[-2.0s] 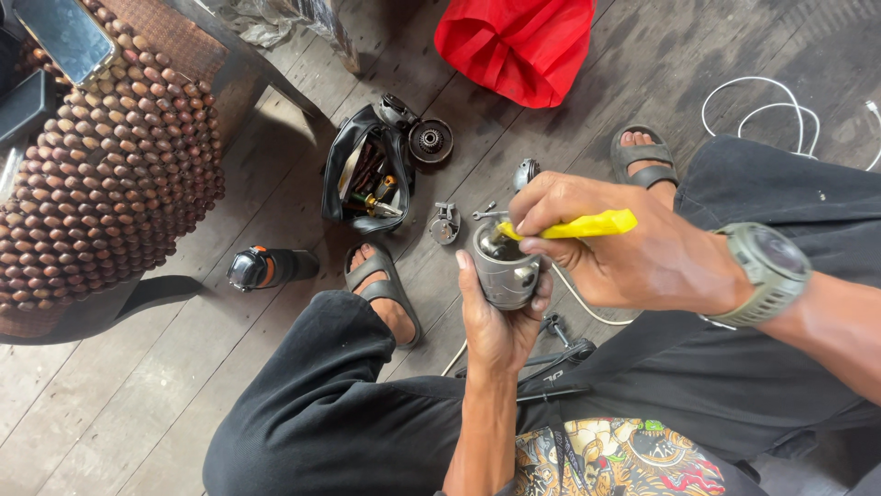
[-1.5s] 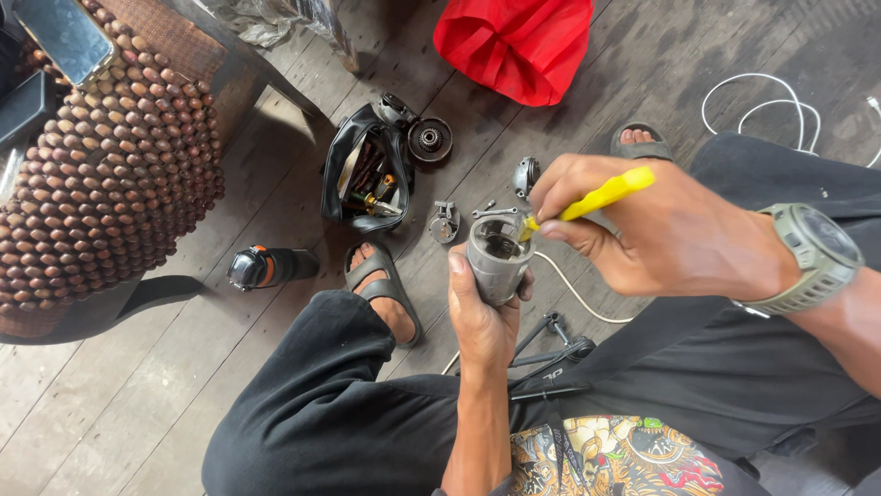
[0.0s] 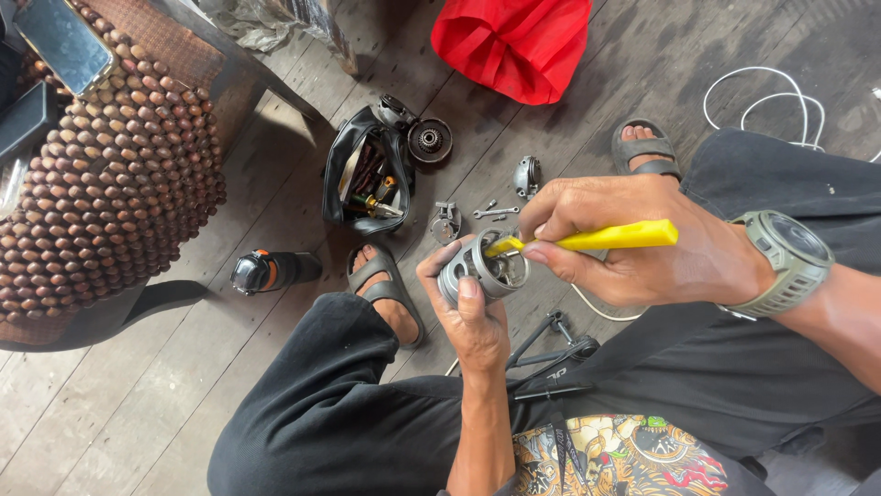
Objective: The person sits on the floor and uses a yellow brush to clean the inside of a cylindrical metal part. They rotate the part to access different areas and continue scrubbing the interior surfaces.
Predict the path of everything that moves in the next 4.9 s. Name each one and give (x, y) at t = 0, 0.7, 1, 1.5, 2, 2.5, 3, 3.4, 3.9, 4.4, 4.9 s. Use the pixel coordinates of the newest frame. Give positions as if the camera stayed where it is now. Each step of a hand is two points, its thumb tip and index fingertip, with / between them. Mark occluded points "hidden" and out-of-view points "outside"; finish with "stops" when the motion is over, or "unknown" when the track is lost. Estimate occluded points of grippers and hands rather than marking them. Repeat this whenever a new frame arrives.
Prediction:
silver cylindrical metal piston: (483, 269) (480, 264) (475, 265) (463, 258) (456, 258) (466, 258) (483, 261) (488, 263) (487, 272) stops
yellow-handled brush: (585, 240) (592, 209) (591, 231) (627, 188) (597, 236) (578, 253) (594, 247) (599, 241) (592, 269) (594, 261) (587, 270)
left hand: (468, 283)/(455, 251) (479, 286)/(452, 235) (483, 287)/(433, 223) (446, 272)/(440, 221) (430, 270)/(424, 219) (450, 266)/(435, 219) (475, 261)/(464, 222) (482, 252)/(472, 223) (478, 262)/(470, 237) (478, 263)/(470, 238) (471, 260)/(462, 232)
right hand: (535, 252)/(552, 255) (544, 231)/(557, 223) (548, 261)/(542, 252) (621, 191)/(609, 184) (602, 254)/(590, 236) (595, 265)/(580, 252) (568, 267)/(556, 260) (563, 264)/(540, 249) (551, 294)/(557, 285) (548, 271)/(548, 277) (548, 284)/(551, 283)

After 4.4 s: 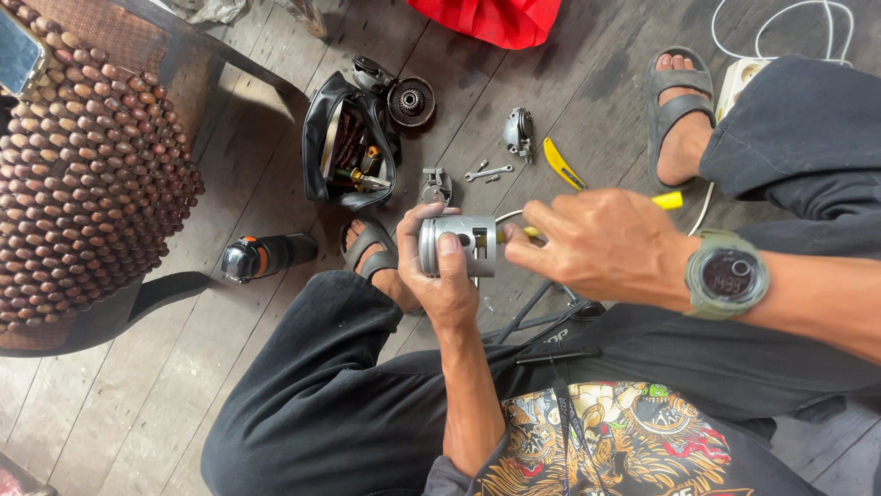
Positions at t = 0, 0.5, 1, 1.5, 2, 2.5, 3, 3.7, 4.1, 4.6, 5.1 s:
yellow-handled brush: (578, 222) (570, 233) (569, 214) (566, 239) (553, 247) (575, 209) (579, 206) (587, 196) (588, 187) (584, 196) (581, 212)
left hand: (449, 238)/(441, 209) (443, 234)/(435, 203) (452, 228)/(437, 198) (436, 233)/(433, 200) (433, 240)/(432, 204) (427, 231)/(429, 203) (429, 230)/(422, 201) (432, 227)/(447, 206) stops
right hand: (530, 237)/(530, 243) (529, 251)/(533, 250) (524, 242)/(529, 240) (524, 258)/(525, 253) (529, 259)/(526, 256) (531, 237)/(527, 233) (534, 235)/(537, 230) (548, 220)/(552, 227) (540, 211)/(547, 218) (541, 220)/(542, 227) (549, 232)/(541, 242)

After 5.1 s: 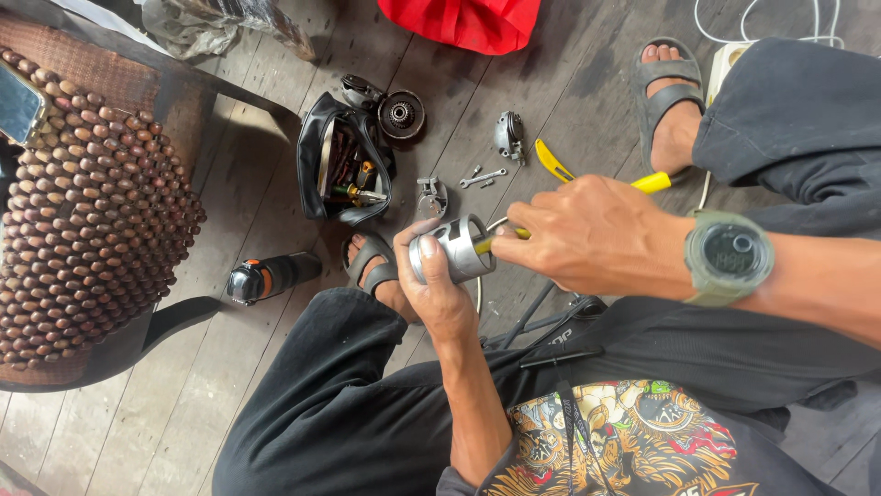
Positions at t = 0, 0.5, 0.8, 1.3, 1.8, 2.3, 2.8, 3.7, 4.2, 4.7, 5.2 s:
yellow-handled brush: (567, 215) (568, 213) (569, 201) (567, 213) (569, 219) (569, 212) (569, 204) (566, 199) (567, 190) (565, 208) (567, 197)
right hand: (537, 237)/(530, 247) (529, 242)/(527, 241) (526, 220)/(530, 229) (527, 242)/(527, 241) (533, 257)/(530, 243) (530, 249)/(540, 234) (527, 242)/(527, 224) (516, 235)/(533, 227) (527, 228)/(535, 214) (527, 239)/(532, 238) (527, 223)/(526, 226)

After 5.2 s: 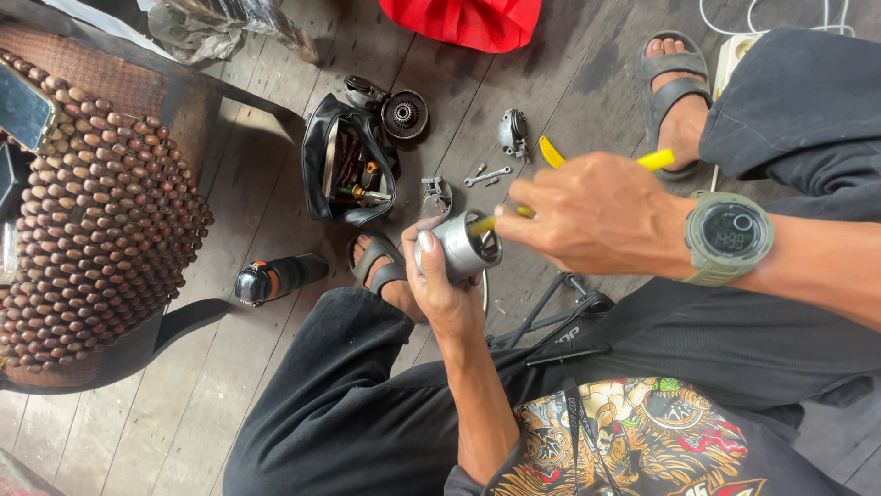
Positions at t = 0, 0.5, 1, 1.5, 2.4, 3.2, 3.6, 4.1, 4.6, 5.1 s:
yellow-handled brush: (570, 194) (570, 186) (574, 197) (579, 189) (578, 182) (575, 188) (577, 190) (583, 183) (580, 174) (580, 181)
left hand: (425, 236)/(443, 225) (431, 243)/(447, 225) (442, 238)/(449, 219) (443, 239)/(456, 222) (440, 236)/(457, 221) (442, 237)/(455, 221) (446, 231)/(452, 216) (456, 237)/(461, 217) (446, 234)/(463, 217) (437, 231)/(464, 221)
right hand: (531, 221)/(529, 224) (529, 210)/(533, 218) (543, 222)/(541, 231) (542, 211)/(544, 220) (540, 202)/(544, 215) (542, 218)/(541, 223) (549, 219)/(544, 225) (542, 212)/(541, 215) (527, 202)/(539, 211) (541, 211)/(542, 216)

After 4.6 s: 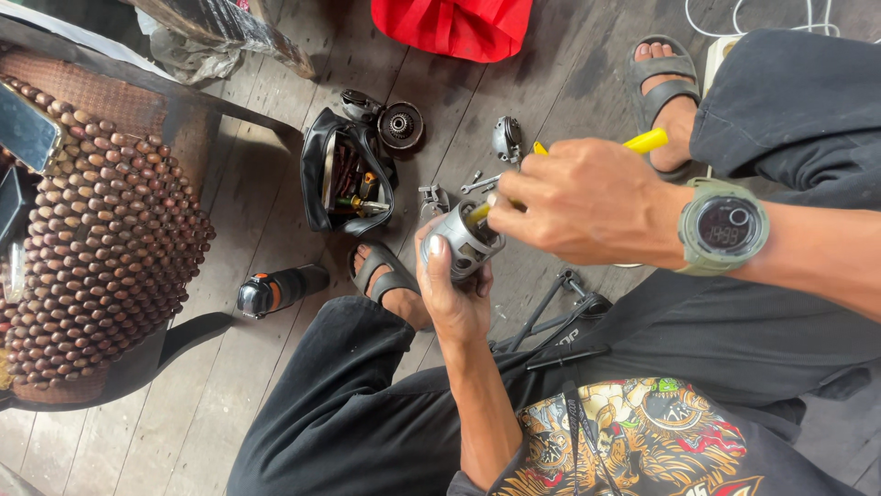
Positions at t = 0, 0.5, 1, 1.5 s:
right hand: (516, 207)/(529, 216) (531, 216)/(532, 220) (540, 215)/(538, 222) (532, 200)/(537, 210)

